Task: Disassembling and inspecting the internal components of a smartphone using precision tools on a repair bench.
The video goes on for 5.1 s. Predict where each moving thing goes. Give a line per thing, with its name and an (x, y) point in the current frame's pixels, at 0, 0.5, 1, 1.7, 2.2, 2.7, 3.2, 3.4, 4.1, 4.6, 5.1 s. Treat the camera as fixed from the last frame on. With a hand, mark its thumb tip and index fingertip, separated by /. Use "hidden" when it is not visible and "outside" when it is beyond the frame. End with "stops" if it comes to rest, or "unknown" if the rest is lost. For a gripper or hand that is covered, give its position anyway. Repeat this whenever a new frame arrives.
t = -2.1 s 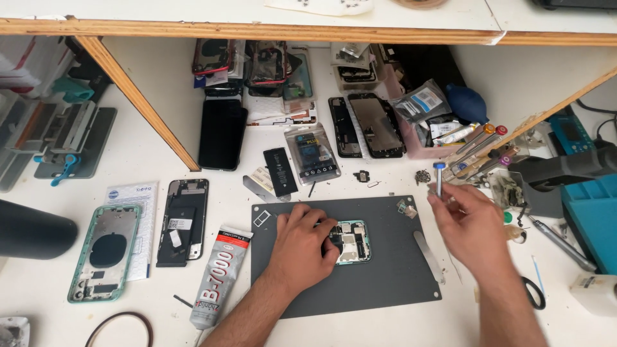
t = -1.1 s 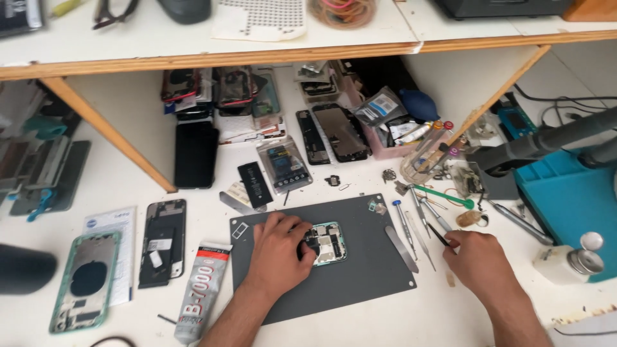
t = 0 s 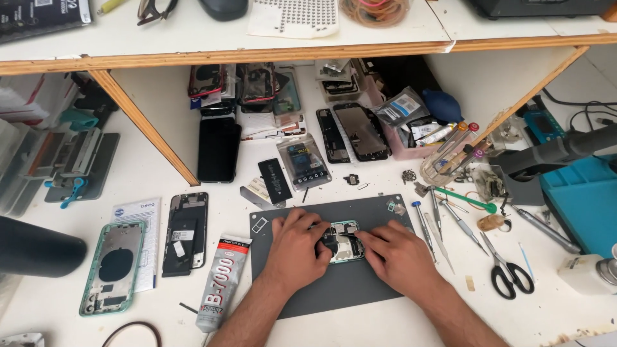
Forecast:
opened green phone chassis with logic board: (325, 244) (325, 244) (325, 244) (325, 244) (325, 244) (323, 244) (326, 245) (327, 246) (360, 264) (367, 275) (337, 271)
black spudger stick: (355, 235) (352, 234) (352, 234) (364, 238) (406, 242) (419, 249) (473, 240) (465, 238) (428, 221) stops
left hand: (320, 245)/(328, 228) (321, 245)/(327, 227) (321, 244)/(328, 228) (320, 243)/(326, 226) (319, 250)/(323, 223) (333, 269)/(317, 224) (336, 272)/(315, 233) (337, 269)/(317, 228) (374, 283)/(351, 238) (355, 274)/(369, 254) (327, 248)/(335, 235)
right hand: (365, 243)/(356, 233) (364, 243)/(355, 233) (365, 243)/(353, 234) (366, 246)/(354, 238) (409, 250)/(395, 240) (426, 258)/(419, 248) (473, 249)/(469, 239) (471, 249)/(469, 252) (359, 244)/(363, 209) (366, 244)/(362, 214) (374, 229)/(377, 197)

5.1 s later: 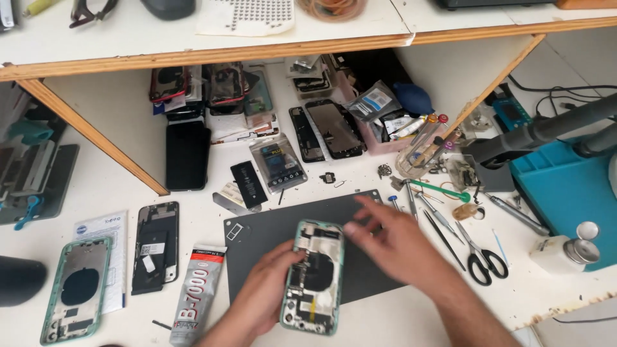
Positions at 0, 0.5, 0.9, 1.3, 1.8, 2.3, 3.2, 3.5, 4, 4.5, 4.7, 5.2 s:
opened green phone chassis with logic board: (314, 277) (309, 266) (307, 250) (312, 253) (309, 256) stops
silver tweezers: (413, 234) (413, 234) (411, 225) (349, 221) (316, 231) (312, 235) (306, 236) (309, 238) (310, 237) (310, 236) (308, 236) (304, 237)
left hand: (303, 254)/(312, 239) (282, 247)/(301, 237) (288, 244)/(300, 232) (292, 240)/(301, 231) (291, 242)/(305, 234) (283, 242)/(307, 235) (289, 244)/(300, 241) stops
right hand: (349, 231)/(351, 197) (426, 244)/(425, 247) (434, 247)/(431, 232) (362, 236)/(355, 226) (321, 239)/(328, 239) (319, 250)/(318, 246) stops

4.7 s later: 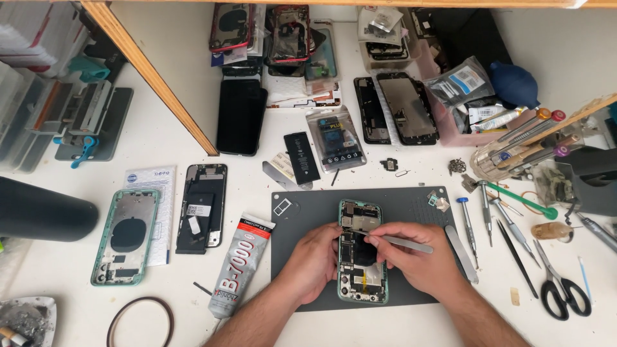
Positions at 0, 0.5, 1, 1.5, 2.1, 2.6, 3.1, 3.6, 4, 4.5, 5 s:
opened green phone chassis with logic board: (362, 251) (363, 252) (360, 252) (367, 266) (374, 271) (369, 274) (366, 275) (364, 257) stops
silver tweezers: (395, 240) (394, 243) (405, 245) (412, 216) (407, 224) (405, 234) (400, 230) (415, 211) (419, 226) (425, 225) (374, 238)
left hand: (340, 229)/(353, 231) (340, 230)/(354, 233) (342, 232)/(351, 237) (354, 228)/(375, 237) (361, 252)/(374, 256) (354, 251)/(351, 266) (351, 249)/(347, 265) (347, 236)/(361, 245) (347, 235)/(362, 227) (341, 242)/(341, 249) (343, 233)/(347, 229)
right hand: (374, 242)/(370, 239) (372, 243)/(370, 242) (380, 244)/(378, 241) (373, 241)/(385, 200) (371, 246)/(380, 208) (367, 253)/(378, 215) (367, 249)/(374, 213) (378, 237)/(399, 183) (419, 236)/(403, 228) (431, 233)/(421, 224) (385, 246)/(373, 237)

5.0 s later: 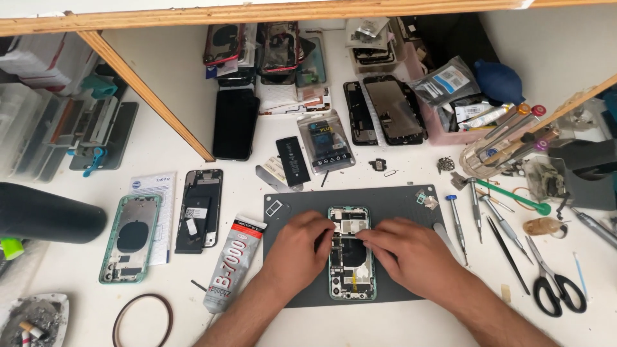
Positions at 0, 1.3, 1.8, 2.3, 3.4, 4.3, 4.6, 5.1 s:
silver tweezers: (359, 237) (353, 236) (352, 259) (349, 257) (345, 258) (431, 234) (431, 234) (406, 212)
left hand: (330, 232)/(333, 229) (332, 231)/(334, 230) (330, 231)/(332, 234) (330, 230)/(332, 236) (330, 231)/(333, 235) (381, 262)/(335, 219) (369, 277)/(339, 219) (352, 276)/(359, 223)
right hand: (369, 244)/(358, 235) (362, 239)/(354, 231) (348, 254)/(339, 238) (350, 257)/(337, 233) (347, 260)/(338, 231) (419, 242)/(418, 229) (419, 242)/(419, 233) (392, 219)/(387, 221)

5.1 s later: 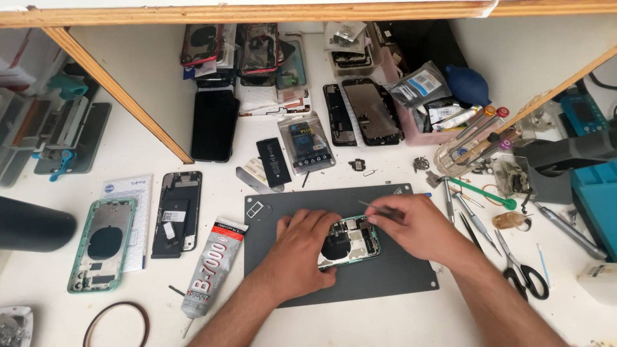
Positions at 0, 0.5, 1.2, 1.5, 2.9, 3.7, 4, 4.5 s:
silver tweezers: (384, 209) (346, 201) (341, 207) (340, 209) (354, 256) (380, 248) (474, 226) (466, 247)
left hand: (333, 274)/(339, 221) (344, 277)/(332, 227) (344, 271)/(331, 230) (345, 270)/(336, 230) (345, 269)/(337, 227) (345, 269)/(337, 226) (345, 270)/(337, 225) (339, 271)/(337, 222)
right hand: (370, 217)/(366, 219) (342, 215)/(340, 219) (338, 218)/(337, 222) (337, 219)/(337, 224) (361, 253)/(350, 234) (382, 246)/(371, 229) (467, 225)/(455, 214) (462, 250)/(462, 234)

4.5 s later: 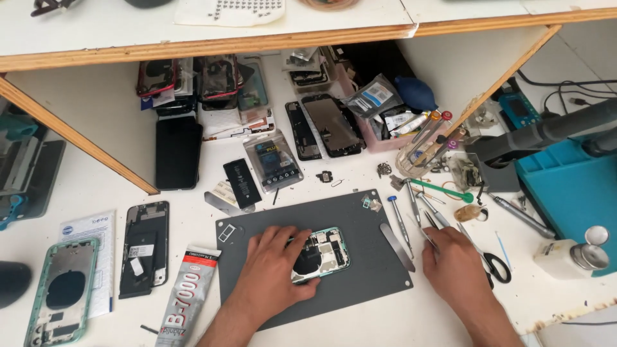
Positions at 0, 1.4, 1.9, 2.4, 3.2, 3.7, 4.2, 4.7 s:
blue-capped precision screwdriver: (402, 226) (374, 194) (371, 195) (375, 191) (376, 190) (376, 190) (347, 220) (337, 229)
right hand: (430, 246)/(427, 230) (363, 210)/(390, 166) (361, 211)/(378, 174) (362, 203)/(385, 166) (363, 201)/(384, 165) (363, 201)/(384, 165) (335, 239)/(352, 199) (327, 244)/(342, 210)

